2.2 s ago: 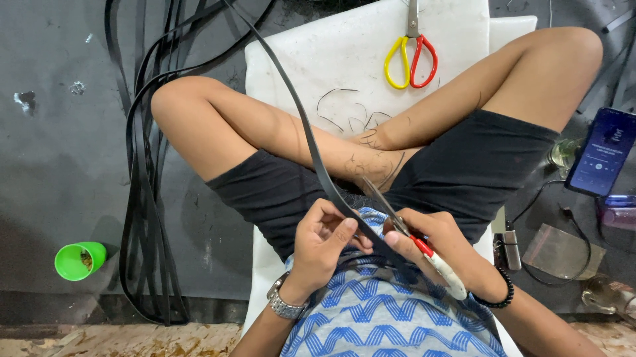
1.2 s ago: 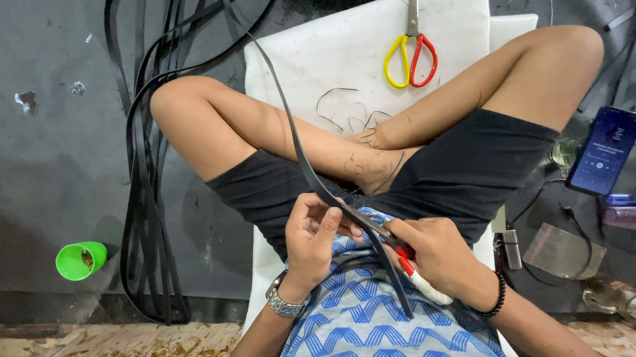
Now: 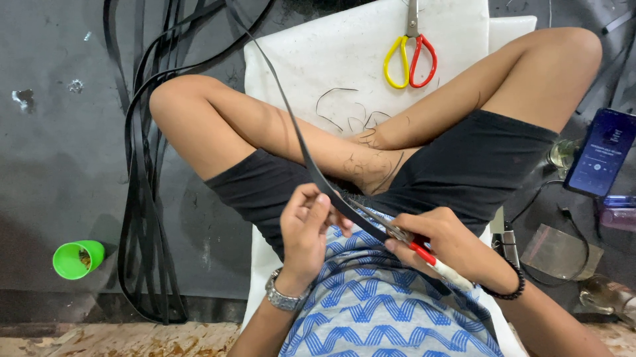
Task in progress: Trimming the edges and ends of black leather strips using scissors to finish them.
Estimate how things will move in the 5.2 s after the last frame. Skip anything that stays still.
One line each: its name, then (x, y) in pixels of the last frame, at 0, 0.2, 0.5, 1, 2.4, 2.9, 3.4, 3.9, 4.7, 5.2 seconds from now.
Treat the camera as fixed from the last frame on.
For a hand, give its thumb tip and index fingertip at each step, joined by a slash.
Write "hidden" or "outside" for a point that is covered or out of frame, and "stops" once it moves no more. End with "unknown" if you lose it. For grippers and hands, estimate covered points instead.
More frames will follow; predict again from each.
black leather strip: (314, 173) (306, 176) (311, 177) (312, 179) (311, 179) (317, 183) (328, 187) (331, 193) (308, 186) (324, 193)
scissors with red and white wrapped handles: (409, 244) (439, 224) (414, 250) (404, 249) (432, 236) (407, 253) (405, 252) (415, 249) (421, 251) (401, 250)
left hand: (322, 198)/(328, 193) (318, 194)/(321, 191) (336, 204)/(334, 199) (337, 211)/(337, 204) (323, 198)/(326, 193) (342, 213)/(338, 212) (353, 222)/(350, 218) (351, 222)/(350, 219) (320, 203)/(320, 198) (341, 215)/(340, 213)
right hand: (392, 244)/(393, 245) (417, 223)/(417, 233) (398, 256)/(402, 233) (393, 244)/(396, 240) (416, 237)/(418, 230) (392, 250)/(402, 243) (392, 248)/(399, 243) (394, 244)/(406, 244) (399, 259)/(406, 234) (394, 246)/(402, 242)

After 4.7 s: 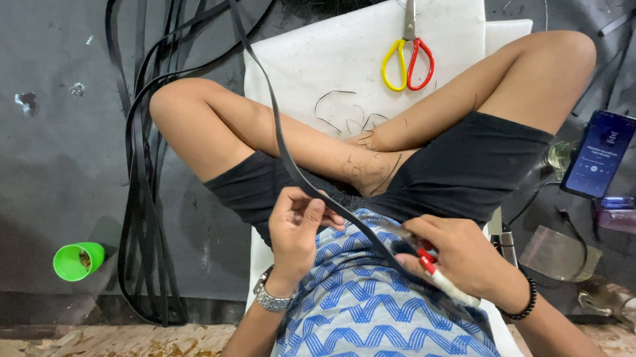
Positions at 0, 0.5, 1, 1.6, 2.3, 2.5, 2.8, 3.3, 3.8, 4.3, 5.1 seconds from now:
black leather strip: (308, 187) (324, 194) (334, 199) (345, 200) (328, 198) (328, 199) (327, 200) (327, 200) (331, 204) (331, 203) (339, 204)
scissors with red and white wrapped handles: (421, 252) (401, 252) (403, 250) (409, 247) (406, 256) (405, 256) (405, 256) (405, 255) (404, 257) (406, 255) (439, 258)
left hand: (320, 204)/(321, 199) (342, 216)/(341, 214) (349, 220)/(348, 217) (352, 224)/(353, 218) (346, 219)/(344, 211) (345, 219)/(343, 215) (345, 220)/(343, 213) (334, 213)/(332, 209) (345, 221)/(344, 215) (328, 206)/(331, 201) (264, 174)/(262, 168)
right hand: (399, 260)/(406, 235) (394, 247)/(402, 243) (390, 246)/(400, 245) (385, 248)/(392, 250) (388, 253)/(397, 243) (399, 251)/(404, 250) (394, 251)/(402, 250) (391, 250)/(402, 246) (397, 250)/(402, 248) (391, 250)/(403, 247) (417, 261)/(416, 272)

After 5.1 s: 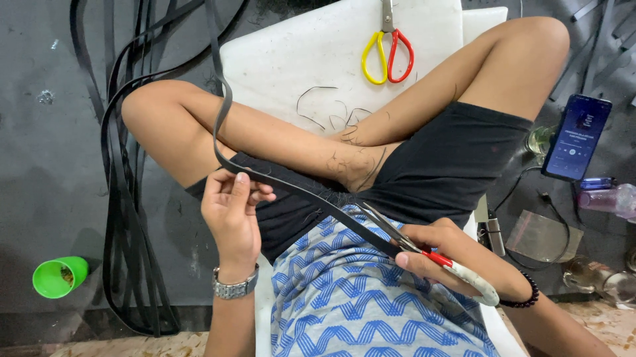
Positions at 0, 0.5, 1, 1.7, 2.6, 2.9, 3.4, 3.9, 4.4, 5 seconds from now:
black leather strip: (320, 203) (338, 217) (326, 214) (324, 214) (323, 214) (326, 215) (325, 215) (325, 215) (326, 217) (339, 219)
scissors with red and white wrapped handles: (421, 252) (417, 229) (396, 252) (392, 252) (387, 251) (386, 249) (388, 251) (387, 251) (385, 248) (394, 249)
left hand: (243, 177)/(241, 171) (328, 217)/(328, 211) (319, 217)/(318, 211) (312, 213)/(314, 204) (321, 219)/(318, 214) (327, 222)/(325, 216) (321, 216)/(315, 210) (324, 220)/(320, 215) (332, 223)/(330, 218) (334, 221)/(334, 223)
right hand: (399, 256)/(400, 267) (392, 227)/(391, 233) (379, 253)/(385, 241) (375, 249)/(387, 247) (371, 250)/(382, 243) (376, 247)/(385, 241) (371, 249)/(383, 244) (374, 248)/(385, 244) (374, 248)/(384, 243) (372, 249)/(375, 249)

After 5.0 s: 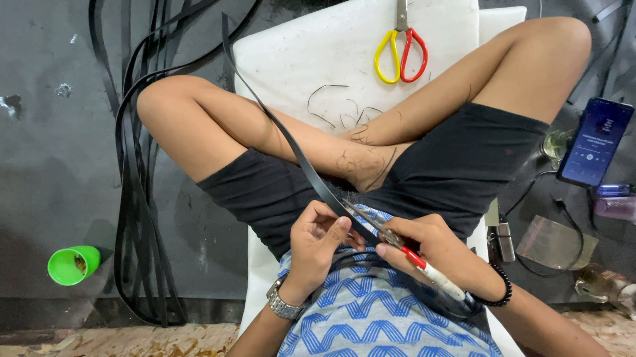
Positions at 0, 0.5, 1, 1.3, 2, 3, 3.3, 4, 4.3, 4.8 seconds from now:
black leather strip: (348, 218) (337, 214) (336, 216) (339, 216) (353, 220) (334, 214) stops
scissors with red and white wrapped handles: (403, 250) (412, 250) (393, 249) (393, 248) (416, 239) (392, 250) stops
left hand: (343, 219)/(343, 222) (307, 200)/(310, 194) (330, 215)/(330, 209) (331, 216)/(331, 210) (339, 215)/(340, 216) (330, 216)/(331, 212) (331, 217)/(332, 213) (324, 213)/(322, 210) (325, 213)/(322, 209) (339, 222)/(336, 216)
right hand: (381, 248)/(384, 249) (393, 252)/(401, 240) (378, 246)/(391, 243) (382, 244)/(391, 239) (392, 237)/(395, 243) (375, 249)/(385, 241) (384, 249)/(393, 243) (382, 247)/(392, 244) (384, 249)/(390, 245) (377, 247)/(388, 242)

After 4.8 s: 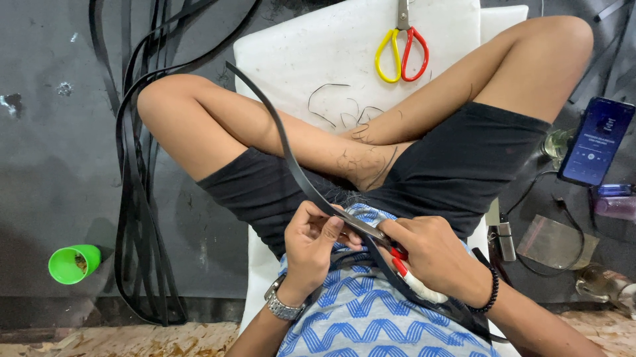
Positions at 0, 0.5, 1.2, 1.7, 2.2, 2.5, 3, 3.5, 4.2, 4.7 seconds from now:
scissors with red and white wrapped handles: (393, 250) (393, 252) (393, 251) (390, 247) (401, 243) (398, 249) (406, 253) (389, 250) (398, 247) (407, 240)
left hand: (339, 222)/(337, 216) (317, 208)/(316, 203) (329, 215)/(329, 210) (337, 220)/(336, 214) (332, 215)/(335, 215) (331, 213)/(333, 212) (307, 205)/(308, 201) (329, 216)/(326, 214) (336, 223)/(336, 218) (305, 200)/(309, 197)
right hand: (379, 247)/(390, 242) (384, 247)/(391, 244) (382, 244)/(393, 242) (378, 243)/(389, 238) (386, 240)/(391, 236) (377, 248)/(383, 249) (389, 259)/(393, 238) (376, 245)/(389, 239) (386, 248)/(389, 243) (376, 240)/(381, 248)

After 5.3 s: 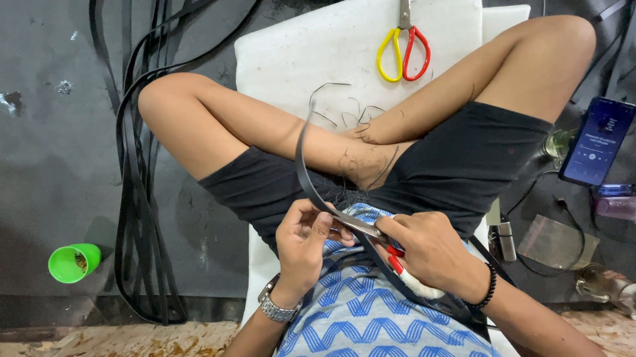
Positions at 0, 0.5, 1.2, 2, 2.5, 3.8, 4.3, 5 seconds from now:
scissors with red and white wrapped handles: (390, 247) (391, 249) (390, 247) (394, 253) (389, 247) (415, 236) (392, 242) (390, 241)
left hand: (326, 212)/(333, 210) (314, 204)/(318, 199) (331, 217)/(332, 208) (299, 197)/(306, 190) (328, 217)/(326, 212) (293, 188)/(298, 186) (315, 200)/(320, 199) (332, 209)/(338, 210)
right hand: (380, 247)/(382, 236) (381, 249)/(386, 240) (376, 243)/(386, 237) (376, 248)/(388, 245) (376, 242)/(386, 237) (383, 234)/(391, 242) stops

